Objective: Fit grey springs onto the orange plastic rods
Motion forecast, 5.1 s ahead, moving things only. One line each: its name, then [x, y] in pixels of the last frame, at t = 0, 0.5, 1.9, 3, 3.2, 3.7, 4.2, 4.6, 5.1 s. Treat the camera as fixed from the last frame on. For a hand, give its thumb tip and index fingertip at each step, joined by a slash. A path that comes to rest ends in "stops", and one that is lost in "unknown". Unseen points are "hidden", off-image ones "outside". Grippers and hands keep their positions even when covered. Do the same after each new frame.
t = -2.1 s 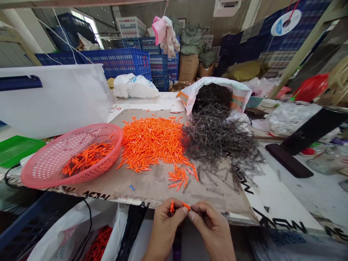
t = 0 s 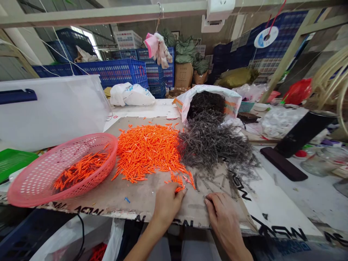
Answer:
bunch of orange plastic rods: [178, 189] [176, 186] [163, 217] [149, 201] [163, 197] [167, 203] [169, 213] [169, 215] [163, 209]
orange plastic rod: hidden hidden hidden hidden hidden [181, 204] [186, 221] [185, 220] [180, 211]
left hand: [184, 192]/[184, 197] [180, 191]/[177, 197] [180, 218]/[178, 221] [161, 198]/[159, 202] [173, 197]/[173, 197] [179, 208]/[178, 211] [186, 220]/[182, 224] [187, 220]/[184, 217] [178, 208]/[177, 212]
right hand: [207, 200]/[206, 201] [206, 205]/[204, 205] [184, 224]/[181, 228] [184, 197]/[179, 199] [183, 198]/[179, 201] [187, 201]/[185, 203] [185, 210]/[184, 211] [188, 214]/[185, 212] [189, 217]/[188, 217]

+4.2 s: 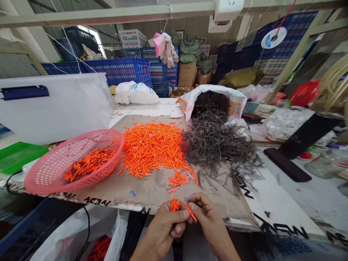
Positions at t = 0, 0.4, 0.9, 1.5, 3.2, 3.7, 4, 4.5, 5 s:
bunch of orange plastic rods: [175, 204] [175, 206] [169, 201] [170, 202] hidden hidden hidden hidden hidden
orange plastic rod: [191, 212] [190, 212] [185, 204] [185, 205] hidden hidden hidden hidden hidden
left hand: [191, 211]/[187, 215] [192, 211]/[189, 209] [184, 200]/[182, 205] [185, 202]/[184, 208] unknown
right hand: [190, 202]/[189, 204] [193, 206]/[189, 205] [193, 210]/[192, 210] [194, 215]/[190, 214] [185, 214]/[184, 218] [194, 214]/[191, 218] [200, 212]/[196, 215] [190, 205]/[186, 207] [178, 197]/[176, 201]

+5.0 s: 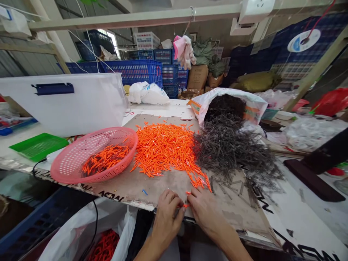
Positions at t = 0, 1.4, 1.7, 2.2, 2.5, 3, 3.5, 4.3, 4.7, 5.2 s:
orange plastic rod: [184, 206] [195, 207] [193, 207] [194, 207] [197, 213] [194, 211] [197, 211] [196, 212] [196, 218] [175, 197]
left hand: [183, 206]/[185, 210] [200, 210]/[196, 202] [198, 209]/[195, 204] [201, 212]/[197, 209] [202, 215]/[201, 217] [198, 210]/[197, 215] [199, 212]/[198, 218] [199, 214]/[199, 221] [197, 215]/[196, 223] [180, 197]/[177, 195]
right hand: [191, 199]/[188, 203] [205, 216]/[199, 211] [202, 218]/[197, 213] [202, 214]/[198, 212] [204, 216]/[200, 214] [202, 219]/[198, 219] [202, 220]/[198, 221] [201, 221]/[196, 222] [198, 218]/[195, 235] [215, 210]/[212, 211]

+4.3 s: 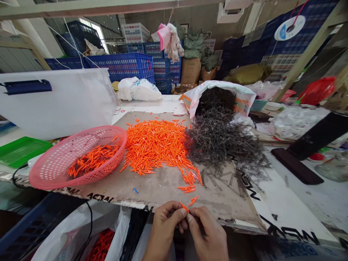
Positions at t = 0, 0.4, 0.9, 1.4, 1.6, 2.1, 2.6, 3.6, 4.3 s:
orange plastic rod: [185, 208] [186, 214] [163, 195] [175, 200] [179, 201] [189, 205] [179, 201] [178, 205] [178, 207]
orange plastic rod: [193, 201] [193, 201] [193, 201] [196, 198] [192, 197] [196, 205] [188, 208] stops
grey spring: hidden hidden hidden hidden [202, 177] [206, 186] [198, 202] [193, 212] hidden
left hand: [188, 210]/[188, 217] [186, 211]/[185, 219] [168, 195]/[166, 193] [196, 201]/[198, 201] [190, 198]/[192, 205] [194, 208]/[196, 215] [191, 203]/[189, 206] [190, 205]/[189, 212] [190, 207]/[189, 214]
right hand: [190, 217]/[185, 218] [188, 214]/[185, 230] [205, 204]/[202, 205] [211, 189]/[209, 190] [208, 185]/[206, 191] [209, 197]/[207, 199] [202, 205]/[199, 204] [193, 214]/[191, 221] [194, 214]/[191, 220]

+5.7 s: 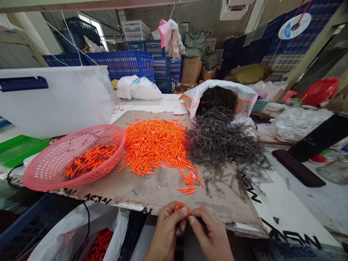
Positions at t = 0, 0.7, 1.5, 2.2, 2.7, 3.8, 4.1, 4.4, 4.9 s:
orange plastic rod: [177, 207] [176, 207] [174, 208] [174, 213] [173, 213] [174, 213] [171, 209] [163, 207] hidden
orange plastic rod: [187, 210] [186, 210] [186, 208] [187, 213] [187, 214] [185, 216] [181, 214] [169, 201] hidden
left hand: [189, 208]/[186, 216] [188, 207]/[185, 217] [187, 208]/[185, 217] [188, 213]/[184, 221] [188, 213]/[185, 221] [187, 214]/[184, 222] [182, 208]/[181, 214] [171, 199]/[170, 201] [191, 197]/[193, 200]
right hand: [190, 217]/[187, 226] [189, 215]/[187, 227] [190, 216]/[187, 227] [188, 222]/[189, 233] [188, 222]/[192, 233] [188, 222]/[185, 233] [191, 222]/[186, 231] [206, 198]/[204, 199] [212, 194]/[209, 196]

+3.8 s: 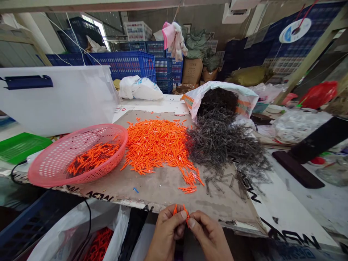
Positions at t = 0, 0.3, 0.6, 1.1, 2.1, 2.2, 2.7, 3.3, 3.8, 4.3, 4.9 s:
orange plastic rod: [175, 210] [173, 206] [165, 204] hidden hidden hidden hidden hidden hidden hidden hidden
orange plastic rod: [186, 214] [183, 212] [170, 199] hidden hidden hidden hidden hidden hidden hidden hidden
bunch of orange plastic rods: hidden hidden hidden [191, 192] [188, 189] [186, 194] [169, 199] [168, 203] [170, 203] [171, 205] [172, 206]
orange plastic rod: hidden hidden hidden hidden hidden hidden [186, 187] [184, 200] [184, 204] stops
left hand: [188, 211]/[185, 219] [183, 206]/[182, 212] [172, 196]/[172, 199] [192, 196]/[194, 199] [186, 192]/[188, 192] [186, 194]/[187, 198] [180, 195]/[182, 201] [183, 201]/[182, 203] [184, 200]/[185, 211] [185, 202]/[185, 212] [186, 204]/[186, 212]
right hand: [189, 219]/[186, 230] [192, 219]/[187, 228] [207, 196]/[205, 197] [213, 193]/[210, 195] [206, 207]/[204, 209] [208, 206]/[205, 204] [193, 189]/[189, 191] [191, 204]/[190, 209] [189, 210]/[187, 214] stops

